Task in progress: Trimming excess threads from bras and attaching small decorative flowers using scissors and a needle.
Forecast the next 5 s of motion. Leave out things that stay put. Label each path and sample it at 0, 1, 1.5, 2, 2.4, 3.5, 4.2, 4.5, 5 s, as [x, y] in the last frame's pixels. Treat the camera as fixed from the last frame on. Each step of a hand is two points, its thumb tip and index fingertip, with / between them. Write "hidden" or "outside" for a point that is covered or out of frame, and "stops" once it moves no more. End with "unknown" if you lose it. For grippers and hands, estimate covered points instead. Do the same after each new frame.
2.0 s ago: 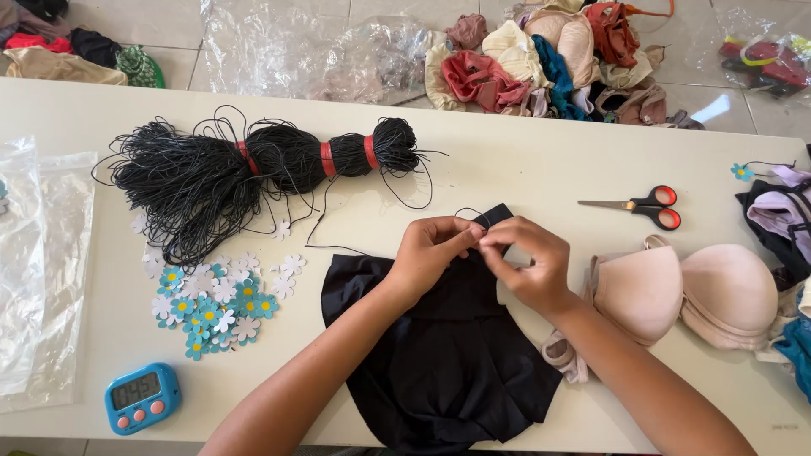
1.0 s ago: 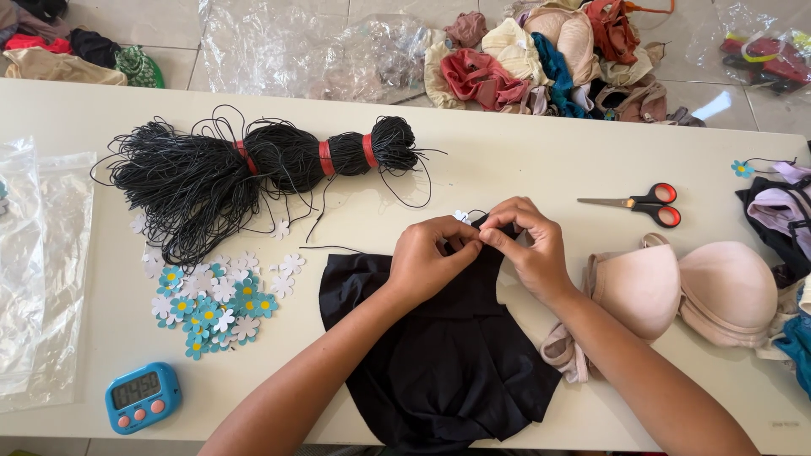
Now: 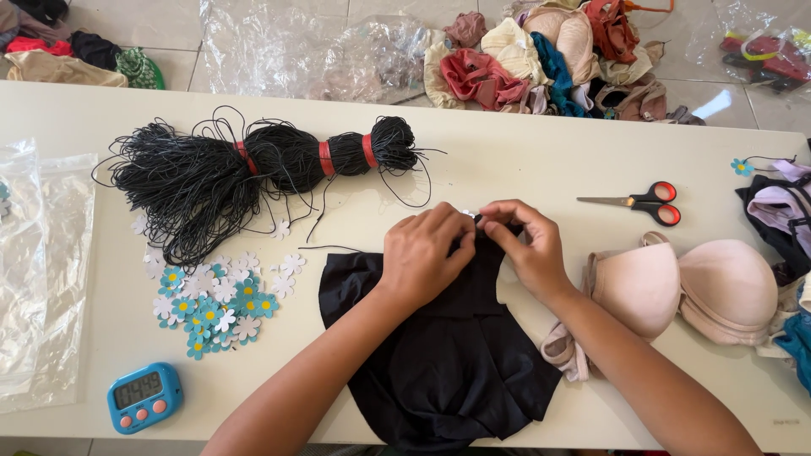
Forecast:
black underwear: [440, 342] [439, 343] [440, 345] [441, 345] [439, 345] [438, 343] [432, 351] [431, 360] [557, 318]
small blue paper flower: [466, 213] [475, 217] [475, 235] [469, 237] hidden hidden [484, 225] hidden hidden
left hand: [473, 231]/[465, 230] [478, 229]/[479, 229] [463, 219]/[462, 230] [460, 221]/[463, 226] [460, 230]/[463, 229] [439, 202]/[429, 189] [439, 253]/[428, 244] [446, 247]/[442, 236] [425, 221]/[421, 238]
right hand: [481, 225]/[477, 212] [486, 232]/[490, 240] [485, 236]/[490, 242] [470, 248]/[479, 252] [464, 258]/[474, 266] [522, 200]/[514, 195] [508, 211]/[502, 196] [449, 274]/[457, 245] [666, 295]/[652, 248]

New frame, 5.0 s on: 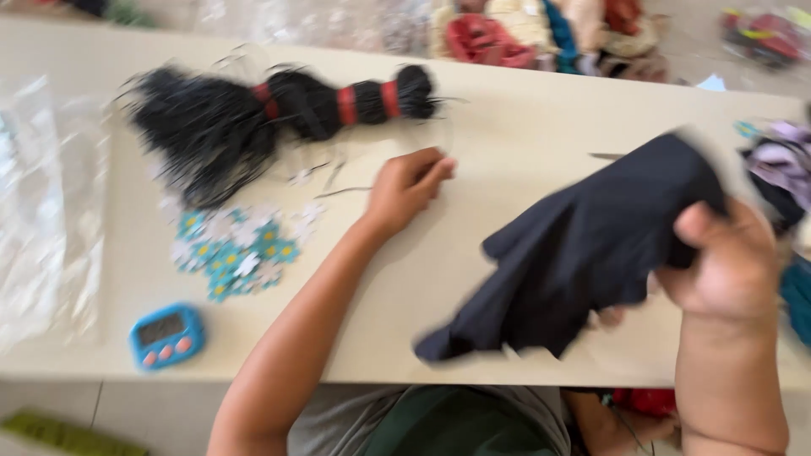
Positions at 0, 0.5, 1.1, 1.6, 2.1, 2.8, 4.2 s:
black underwear: [583, 247] outside outside hidden hidden hidden hidden
pale pink bra: [613, 314] [613, 314] [644, 245] [457, 254] stops
red and black scissors: [606, 156] [606, 156] [606, 156] [606, 156] [645, 157] [608, 175] [405, 63]
left hand: [451, 162]/[445, 180] [450, 165]/[448, 182] [451, 170]/[446, 178] [360, 104]/[368, 103] [358, 120]/[338, 114] [346, 100]/[347, 116] [372, 119]/[360, 123]
right hand: [692, 216]/[678, 176] outside [617, 251]/[647, 224] [584, 190]/[584, 168] [680, 161]/[671, 142] [629, 192]/[616, 166] [401, 100]/[409, 58]

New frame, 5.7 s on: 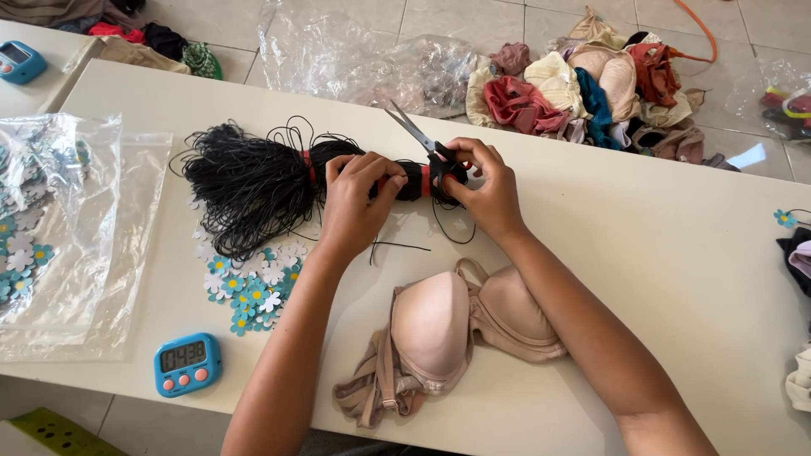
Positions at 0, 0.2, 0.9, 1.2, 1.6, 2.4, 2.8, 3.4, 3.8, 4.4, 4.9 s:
red and black scissors: [433, 149] [461, 147] [475, 196] [481, 197] [482, 195] [481, 190] [483, 194] [482, 191] [484, 192] [495, 181] [507, 190]
left hand: [404, 177]/[400, 181] [418, 194]/[407, 166] [411, 195]/[401, 159] [413, 191]/[401, 159] [413, 190]/[401, 159] [411, 190]/[397, 160] [410, 190]/[396, 160] [410, 191]/[397, 160] [410, 193]/[396, 164] stops
right hand: [441, 180]/[449, 151] [451, 164]/[467, 137] [487, 212]/[493, 232] [502, 211]/[504, 236] [509, 200]/[491, 232] [514, 189]/[483, 219] [516, 195]/[486, 225] [517, 192]/[485, 221] [517, 194]/[490, 227] [537, 186]/[497, 219] [543, 198]/[513, 227]

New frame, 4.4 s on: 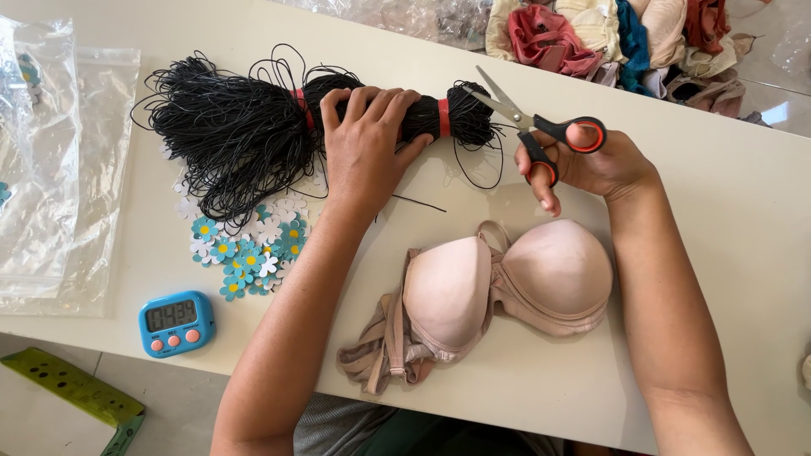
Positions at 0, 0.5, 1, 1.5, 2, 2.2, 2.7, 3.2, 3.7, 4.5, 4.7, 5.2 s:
red and black scissors: [530, 125] [548, 136] [511, 142] [512, 140] [485, 158] [485, 158] [513, 142] [571, 117] [607, 97] [640, 75] [661, 75] [677, 75]
piece of black string: hidden hidden hidden hidden hidden hidden hidden [502, 77] [508, 91] [546, 127] [557, 126] [564, 129]
right hand: [581, 134]/[525, 170] [594, 148]/[546, 181] [557, 144]/[517, 192] [554, 136]/[518, 191] [508, 178]/[471, 200] [508, 178]/[470, 200] [549, 167]/[492, 183] [625, 127]/[550, 165] [541, 133]/[571, 101] [586, 110]/[608, 100] [600, 109]/[624, 101] [615, 112]/[641, 104]

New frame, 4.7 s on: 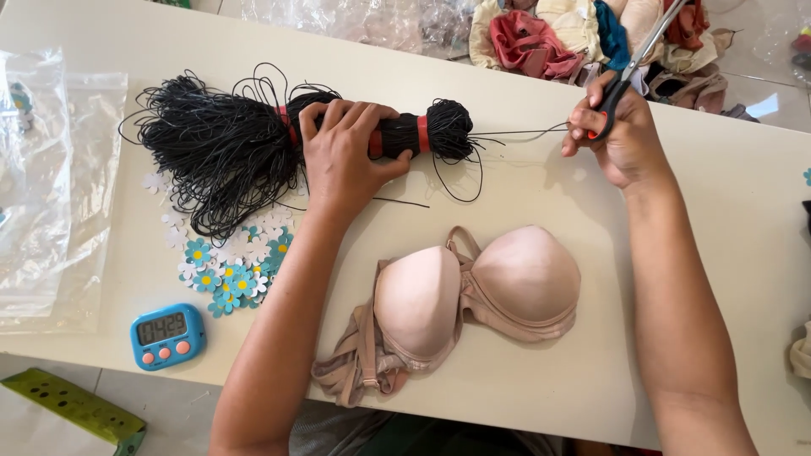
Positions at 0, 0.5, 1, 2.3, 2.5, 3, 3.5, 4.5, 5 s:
red and black scissors: [623, 79] [640, 78] [719, 68] [550, 174] [530, 174] [512, 168] [585, 151] stops
piece of black string: [530, 132] [537, 134] [562, 119] [553, 96] [556, 97] [552, 93] [508, 122] [483, 153] [451, 202]
left hand: [408, 149]/[392, 118] [406, 151]/[388, 122] [426, 160]/[390, 102] [504, 91]/[496, 96] [507, 95]/[497, 100] [509, 96]/[501, 102] [485, 140]/[486, 134] [371, 188]/[371, 192] [326, 233]/[318, 217]
right hand: [568, 114]/[591, 105] [584, 116]/[608, 107] [657, 86]/[670, 85] [541, 213]/[567, 202] [518, 211]/[560, 201] [507, 200]/[529, 199] [602, 184]/[602, 167] [488, 179]/[483, 188] [466, 197]/[464, 213]

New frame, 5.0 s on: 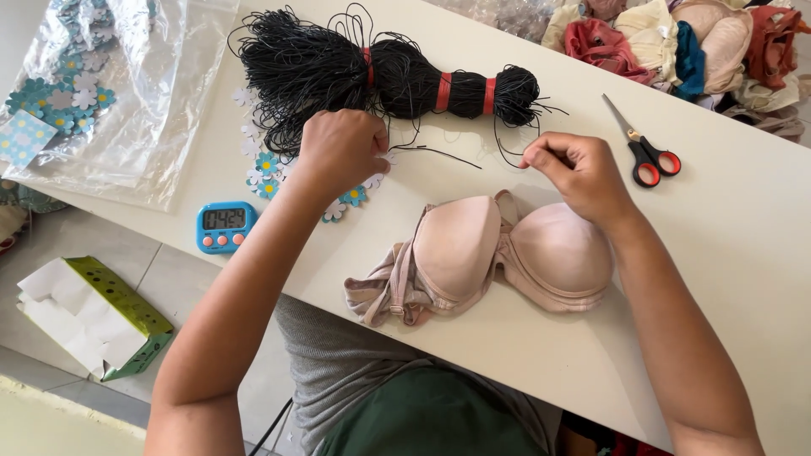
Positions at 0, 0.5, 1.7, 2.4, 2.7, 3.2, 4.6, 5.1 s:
small blue paper flower: hidden hidden [527, 141] [559, 164] [559, 165] [559, 166] [557, 162] [560, 168]
piece of black string: [509, 153] [505, 171] [533, 205] [573, 166] [573, 167] [573, 161] [572, 170] [573, 171]
left hand: [383, 169]/[379, 152] [389, 161]/[385, 147] [532, 153]/[534, 140] [560, 170]/[561, 156] [560, 170]/[562, 159] [560, 171]/[562, 160] [558, 167]/[560, 156] [564, 171]/[567, 163]
right hand: [526, 148]/[521, 164] [513, 166]/[511, 182] [546, 205]/[539, 204] [582, 163]/[574, 164] [579, 168]/[573, 166] [581, 160]/[575, 158] [575, 175]/[568, 176] [571, 170]/[562, 173]

